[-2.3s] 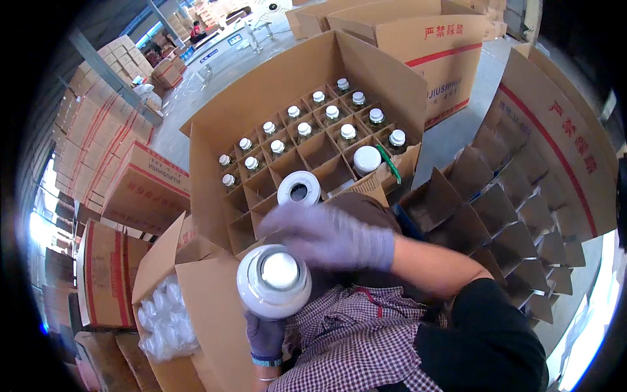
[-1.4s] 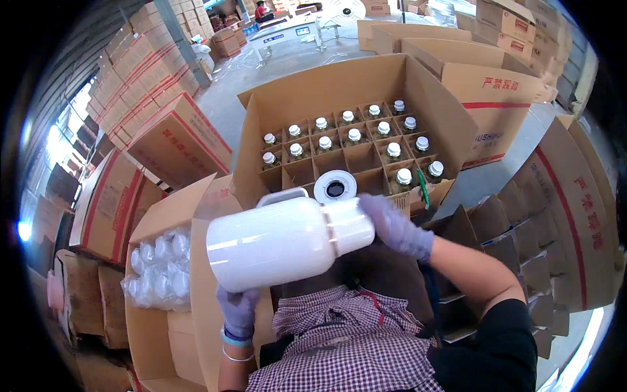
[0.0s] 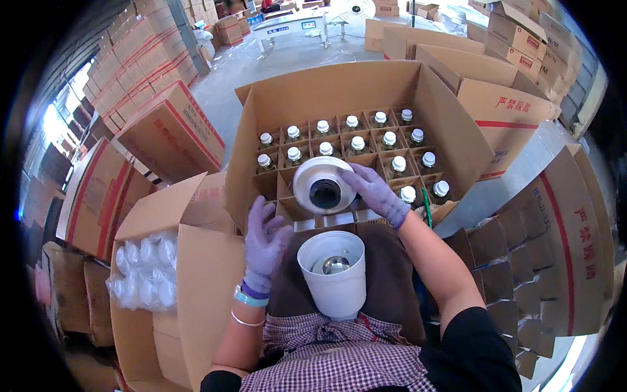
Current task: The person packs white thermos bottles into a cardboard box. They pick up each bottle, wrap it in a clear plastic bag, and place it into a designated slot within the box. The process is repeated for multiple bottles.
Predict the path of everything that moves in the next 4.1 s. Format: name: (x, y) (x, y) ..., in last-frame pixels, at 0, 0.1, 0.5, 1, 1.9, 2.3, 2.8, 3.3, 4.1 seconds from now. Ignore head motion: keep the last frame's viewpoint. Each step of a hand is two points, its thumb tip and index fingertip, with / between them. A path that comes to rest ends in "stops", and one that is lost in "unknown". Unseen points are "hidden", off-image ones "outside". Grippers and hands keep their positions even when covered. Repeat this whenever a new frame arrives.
white thermos jug: (334, 279) (334, 279) (334, 279) (334, 279) (334, 279) (331, 270) (331, 289) (335, 277) (377, 282)
white thermos cup lid: (343, 316) (343, 316) (343, 316) (343, 316) (343, 316) (344, 314) (350, 327) (343, 326) hidden
white thermos base with black center: (324, 186) (310, 210) (294, 223) (323, 240) (322, 249) (328, 232) (322, 248) (332, 236) (396, 256)
left hand: (285, 225)/(271, 204) (278, 224)/(283, 203) (318, 267)/(316, 236) (336, 281)/(341, 251) (333, 293)/(339, 273) (318, 247)/(326, 235) (299, 263)/(319, 252) (291, 237)/(290, 228) (365, 324)/(349, 278)
right hand: (342, 175)/(334, 171) (333, 185)/(323, 181) (311, 244)/(308, 184) (320, 259)/(319, 218) (339, 255)/(317, 237) (349, 241)/(339, 229) (346, 240)/(334, 244) (356, 253)/(340, 240) (371, 263)/(360, 239)

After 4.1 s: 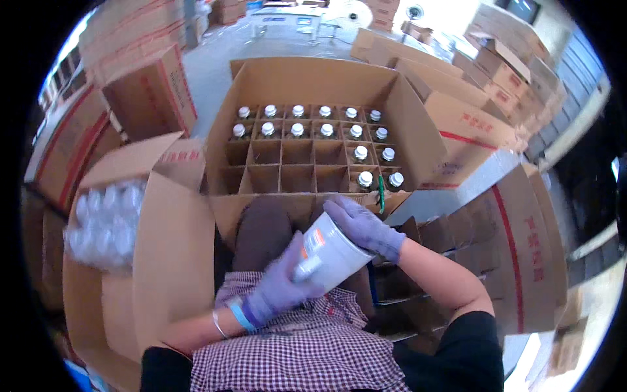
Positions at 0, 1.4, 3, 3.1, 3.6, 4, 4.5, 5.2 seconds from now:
white thermos jug: (330, 255) (310, 277) (297, 237) (297, 237) (297, 237) (297, 237) (297, 237) (299, 226)
white thermos base with black center: (350, 233) (332, 270) (296, 198) (296, 198) (296, 198) (296, 198) (296, 198) hidden
green-handled pronged tool: (381, 193) (379, 248) (380, 189) stops
clear plastic bag: hidden hidden (122, 245) (121, 240) (211, 97) (309, 142) (274, 164) (291, 211)
left hand: (320, 283)/(307, 238) (285, 260)/(308, 247) (121, 242)/(117, 254) (117, 237)/(113, 250) (112, 67)/(170, 19) (296, 167)/(286, 125) (251, 157)/(259, 148) (268, 227)/(271, 224)
right hand: (329, 224)/(321, 202) (375, 273)/(373, 263) (389, 193)/(397, 178) (390, 192)/(397, 178) (245, 213)/(261, 156) (311, 160)/(322, 130) (320, 170)/(321, 164) (303, 309)/(314, 261)

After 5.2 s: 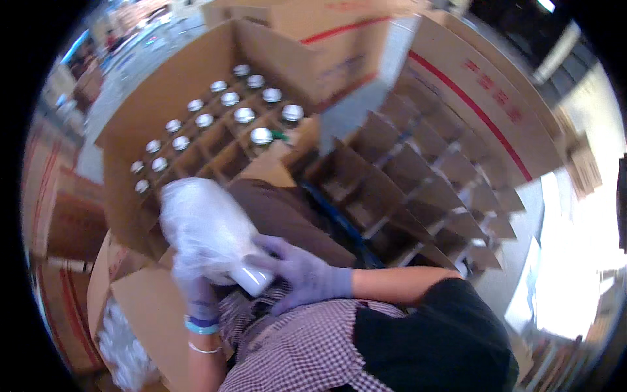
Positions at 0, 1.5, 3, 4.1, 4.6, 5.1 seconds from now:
white thermos jug: hidden (148, 345) (185, 285) (181, 263) (216, 244) (257, 141)
white thermos cup lid: hidden (145, 342) (175, 254) (218, 147) stops
white thermos base with black center: hidden hidden hidden hidden (160, 251) (179, 207)
left hand: (201, 255)/(204, 248) (154, 340)/(135, 343) (163, 301)/(179, 283) (139, 294)/(163, 271) (161, 283)/(171, 264) (185, 196)/(175, 198)
right hand: (279, 307)/(251, 261) (351, 188)/(349, 172) (199, 275)/(151, 260) (233, 235)/(196, 214) (276, 239)/(270, 206) (301, 167)/(313, 123)

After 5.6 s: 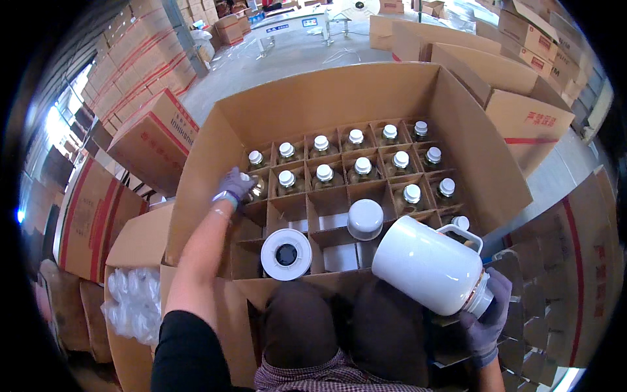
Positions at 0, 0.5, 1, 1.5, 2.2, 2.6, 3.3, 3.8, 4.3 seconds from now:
white thermos jug: (429, 266) (400, 311) (339, 363) outside outside outside (234, 318) (295, 361) (305, 364)
white thermos cup lid: (365, 219) (365, 219) (365, 219) (365, 219) (365, 219) (365, 219) (290, 329) (310, 368) outside
glass liner bottle with white cap: (252, 186) outside outside outside outside outside outside outside hidden
left hand: (256, 182)/(239, 173) (263, 389)/(234, 300) outside/(276, 373) (310, 390)/(298, 368) outside/(308, 386) (284, 389)/(263, 346) (198, 343)/(216, 320) outside (339, 361)/(313, 346)
right hand: (456, 316)/(490, 279) (497, 332)/(495, 282) (381, 321)/(372, 310) outside outside outside (305, 339)/(279, 309) (357, 308)/(318, 313) (380, 322)/(393, 292)

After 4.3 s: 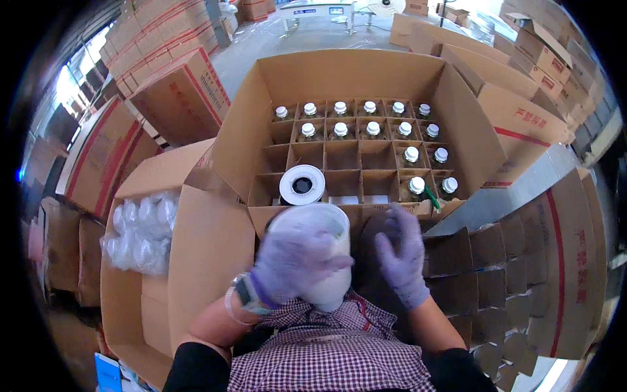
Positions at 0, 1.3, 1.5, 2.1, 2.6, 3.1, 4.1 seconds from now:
white thermos jug: (316, 260) (356, 263) (356, 263) (356, 263) (344, 233) (347, 224) (350, 278)
white thermos cup lid: (329, 303) (342, 297) (342, 297) (342, 297) (340, 300) (339, 300) (328, 319)
white thermos base with black center: (302, 185) (309, 208) (337, 187) (328, 185) (325, 221) (336, 204) (353, 230)
left hand: (348, 254)/(327, 237) (269, 183)/(313, 168) (332, 241)/(349, 201) (313, 195)/(317, 180) (300, 214)/(323, 219) (292, 201)/(292, 195) (318, 292)/(312, 251)
right hand: (382, 237)/(394, 208) (321, 218)/(331, 175) (333, 200)/(339, 165) (363, 172)/(355, 163) (353, 217)/(342, 216) (358, 206)/(347, 184) (420, 189)/(426, 184)

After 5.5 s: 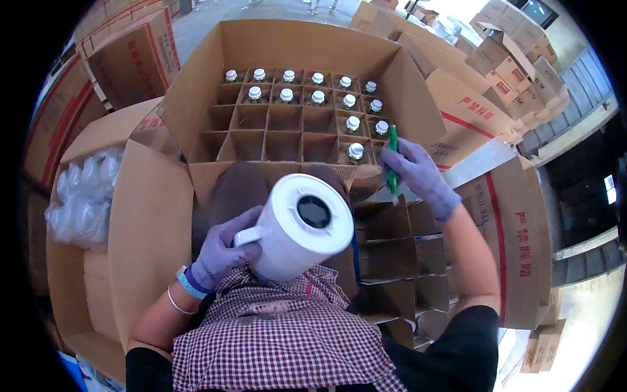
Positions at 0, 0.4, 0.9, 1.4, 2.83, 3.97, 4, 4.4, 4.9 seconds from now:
white thermos jug: (294, 233) (290, 226) (286, 273) (280, 253) (286, 196) (300, 196) (302, 200) (461, 259) (427, 298)
white thermos cup lid: hidden hidden hidden (240, 276) (288, 252) (301, 255) (304, 257) (395, 297) (440, 313)
white thermos base with black center: (312, 212) (304, 200) (306, 274) (308, 236) (280, 144) hidden hidden hidden hidden
green-handled pronged tool: (393, 162) (372, 168) stops
clear plastic bag: hidden hidden hidden (85, 236) (270, 28) (264, 184) (265, 184) (405, 223) (426, 298)
left hand: (259, 253)/(262, 206) (256, 237)/(265, 202) (271, 243)/(305, 228) (265, 243)/(283, 212) (215, 18)/(258, 0) (240, 222)/(239, 213) (236, 213)/(238, 209) (382, 321)/(384, 313) (208, 179)/(215, 173)
right hand: (382, 153)/(379, 161) (360, 154)/(375, 146) (340, 274)/(320, 278) (323, 247)/(317, 222) (274, 73)/(300, 52) (292, 279)/(290, 257) (289, 282)/(288, 254) (390, 270)/(421, 254) (431, 311)/(446, 308)

